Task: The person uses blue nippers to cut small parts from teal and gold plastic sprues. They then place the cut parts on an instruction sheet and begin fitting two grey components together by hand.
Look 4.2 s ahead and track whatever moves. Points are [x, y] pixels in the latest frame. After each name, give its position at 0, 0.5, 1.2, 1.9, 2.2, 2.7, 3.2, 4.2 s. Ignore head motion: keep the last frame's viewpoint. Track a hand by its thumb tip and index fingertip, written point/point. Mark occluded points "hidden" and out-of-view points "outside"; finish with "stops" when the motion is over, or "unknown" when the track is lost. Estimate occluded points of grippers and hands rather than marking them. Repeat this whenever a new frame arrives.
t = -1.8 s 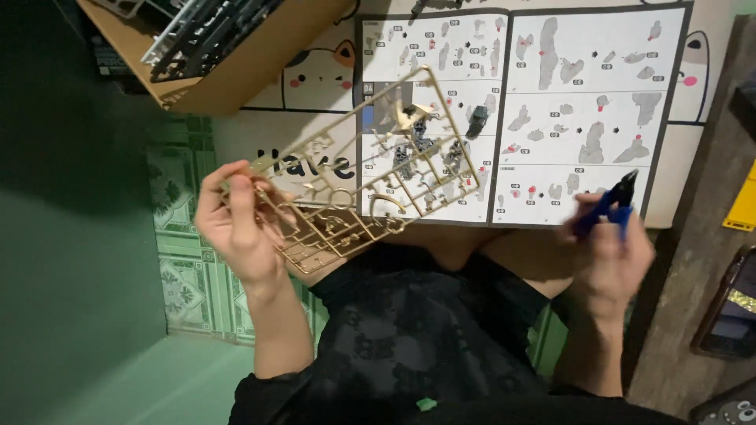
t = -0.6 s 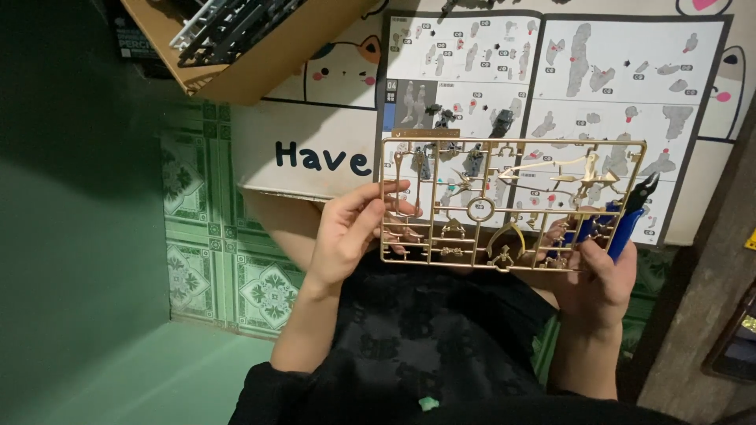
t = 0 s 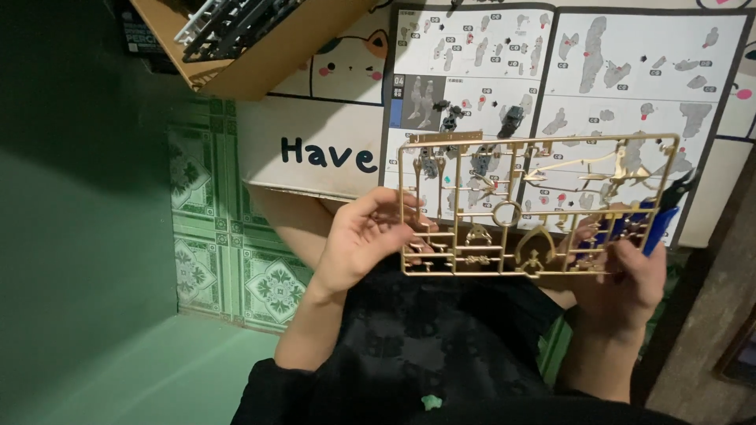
gold plastic sprue: [532, 205] [545, 194] [514, 148] [528, 161] [522, 170] [517, 174] [493, 155] [490, 140]
blue nippers: [656, 215] [727, 112] [528, 274] [520, 279] [526, 287] [513, 290] [511, 288] [506, 273]
left hand: [407, 235]/[413, 205] [464, 296]/[473, 278] [485, 281]/[481, 261] [489, 300]/[487, 275] [494, 306]/[488, 286] [499, 308]/[493, 300] [490, 286]/[486, 279] [489, 263]/[485, 253]
right hand: [620, 243]/[613, 223] [712, 158]/[681, 99] [506, 289]/[526, 236] [506, 309]/[524, 248] [513, 313]/[521, 258] [483, 306]/[504, 269] [500, 312]/[503, 264] [497, 293]/[500, 247]

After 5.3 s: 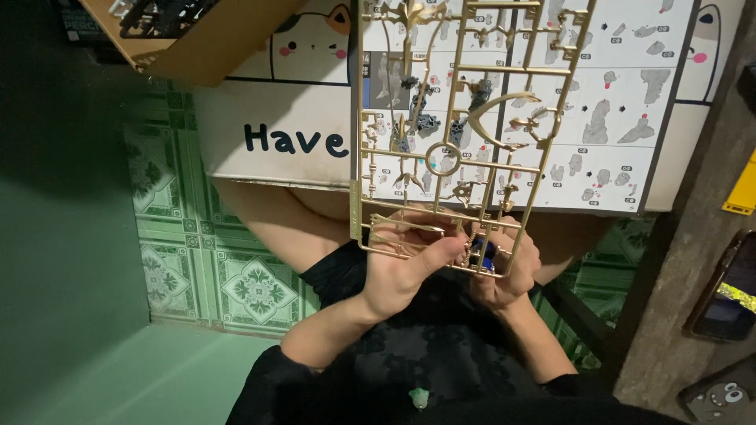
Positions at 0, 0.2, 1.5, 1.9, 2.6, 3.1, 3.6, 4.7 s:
gold plastic sprue: [461, 118] [448, 111] [293, 93] [376, 101] [441, 125] [451, 126] [448, 128] [490, 166]
blue nippers: [483, 251] [491, 248] [593, 213] [602, 212] [562, 220] [533, 228] [543, 224] [478, 233]
left hand: [461, 242]/[459, 230] [448, 236]/[450, 217] [363, 208]/[361, 193] [348, 209]/[384, 199] [375, 237]/[417, 216] [363, 227]/[427, 222] [414, 232]/[442, 226] [489, 252]/[500, 250]
right hand: [473, 272]/[476, 225] [477, 271]/[487, 220] [555, 204]/[551, 193] [561, 202]/[564, 188] [530, 225]/[521, 206] [554, 250]/[500, 208] [500, 251]/[506, 208] [490, 247]/[453, 246]

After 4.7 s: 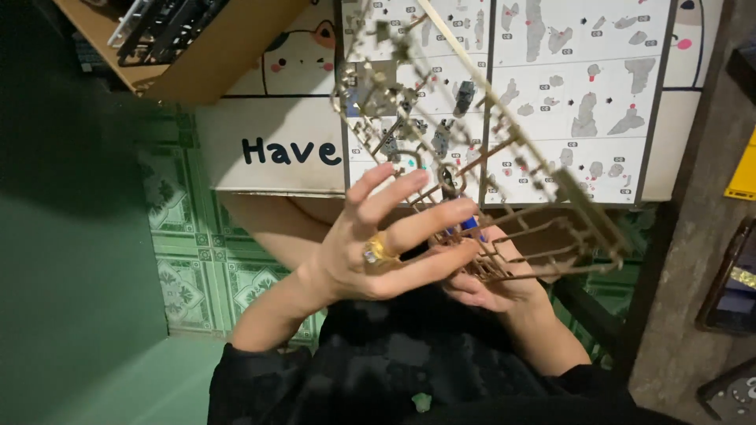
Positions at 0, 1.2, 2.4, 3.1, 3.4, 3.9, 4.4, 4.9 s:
gold plastic sprue: [472, 159] [376, 186] [367, 240] [427, 283] [420, 284] [411, 286] [407, 285] [403, 279]
blue nippers: [468, 227] [404, 238] [563, 199] [489, 247] [482, 246] stops
left hand: [473, 244]/[482, 241] [383, 291]/[376, 226] [344, 220]/[343, 207] [423, 243]/[429, 240] [426, 239]/[433, 241] [424, 236]/[434, 236] [423, 235]/[432, 235] [423, 235]/[427, 236]
right hand: [480, 240]/[444, 242] [396, 251]/[382, 255] [547, 219]/[529, 182] [477, 263]/[459, 211] [469, 261]/[452, 211] [469, 265]/[449, 219] stops

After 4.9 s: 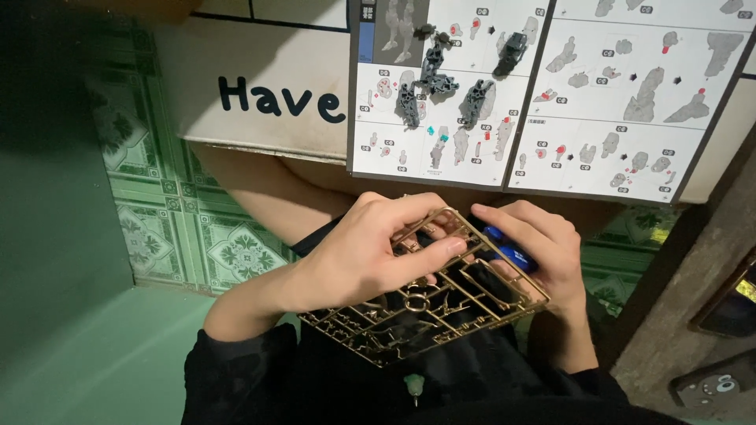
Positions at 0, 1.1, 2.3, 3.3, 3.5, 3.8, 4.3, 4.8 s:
gold plastic sprue: [425, 289] [417, 240] [437, 272] [434, 281] [431, 281] stops
blue nippers: [506, 248] [556, 198] [500, 236] [495, 244] [493, 244] [493, 245] stops
left hand: [457, 241]/[457, 238] [443, 172]/[447, 171] [443, 228]/[451, 219] [448, 244]/[456, 236] [446, 243]/[454, 234] [448, 243]/[454, 237] [446, 245]/[451, 242] [445, 245]/[448, 244]
right hand: [490, 263]/[472, 208] [520, 218]/[514, 189] [485, 246]/[475, 203] [485, 260]/[474, 220] [484, 259]/[475, 221] [484, 260]/[476, 221] [483, 257]/[478, 217] [481, 255]/[472, 222]

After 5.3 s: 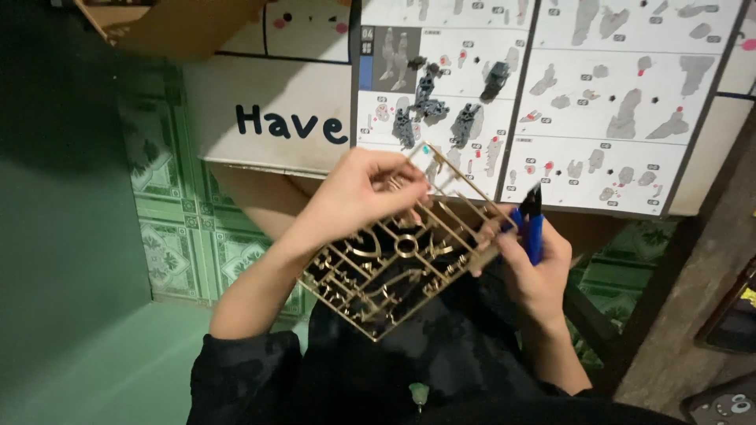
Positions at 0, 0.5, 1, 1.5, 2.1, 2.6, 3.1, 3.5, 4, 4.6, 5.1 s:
gold plastic sprue: [404, 242] [418, 205] [410, 183] [352, 122] outside outside outside outside outside hidden hidden
blue nippers: [529, 222] [554, 188] [624, 132] [539, 91] outside outside outside outside [669, 47] [633, 90] [642, 82]
left hand: [426, 194]/[429, 192] [414, 133]/[422, 134] [331, 184]/[360, 164] [268, 208]/[267, 174] [266, 194]/[236, 179] [260, 165]/[226, 151] [277, 162]/[263, 156] [264, 168]/[238, 156] [261, 178]/[235, 163] [241, 179]/[216, 166] [399, 140]/[404, 130]
right hand: [506, 236]/[496, 211] [523, 196]/[528, 171] [557, 172]/[577, 125] [435, 161]/[427, 130] unknown

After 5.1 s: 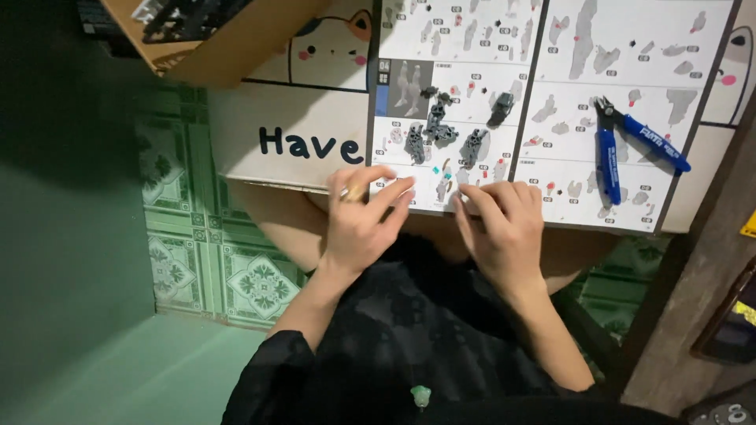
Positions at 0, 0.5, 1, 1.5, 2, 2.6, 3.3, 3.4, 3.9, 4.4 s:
grey model leg component: [415, 143] [415, 143] [415, 143] [415, 143] [406, 142] [366, 164] [363, 177] [364, 176] [376, 172] [388, 181]
small curved gold part: [449, 187] [462, 182] [474, 178] [485, 174] [478, 179] stops
left hand: [409, 189]/[413, 182] [440, 171]/[436, 164] [434, 167]/[433, 169] [420, 159]/[409, 146] [423, 150]/[414, 129] [375, 167]/[372, 153] [359, 177]/[359, 161] [361, 179]/[360, 160] [380, 175]/[381, 148] [389, 187]/[386, 160]
right hand: [458, 194]/[460, 187] [450, 185]/[450, 180] [512, 191]/[510, 188] [495, 175]/[494, 174] [523, 181]/[525, 178] [475, 171]/[480, 167] [514, 126]/[508, 127] [527, 136]/[519, 138] [522, 175]/[519, 166] [492, 172]/[494, 159]

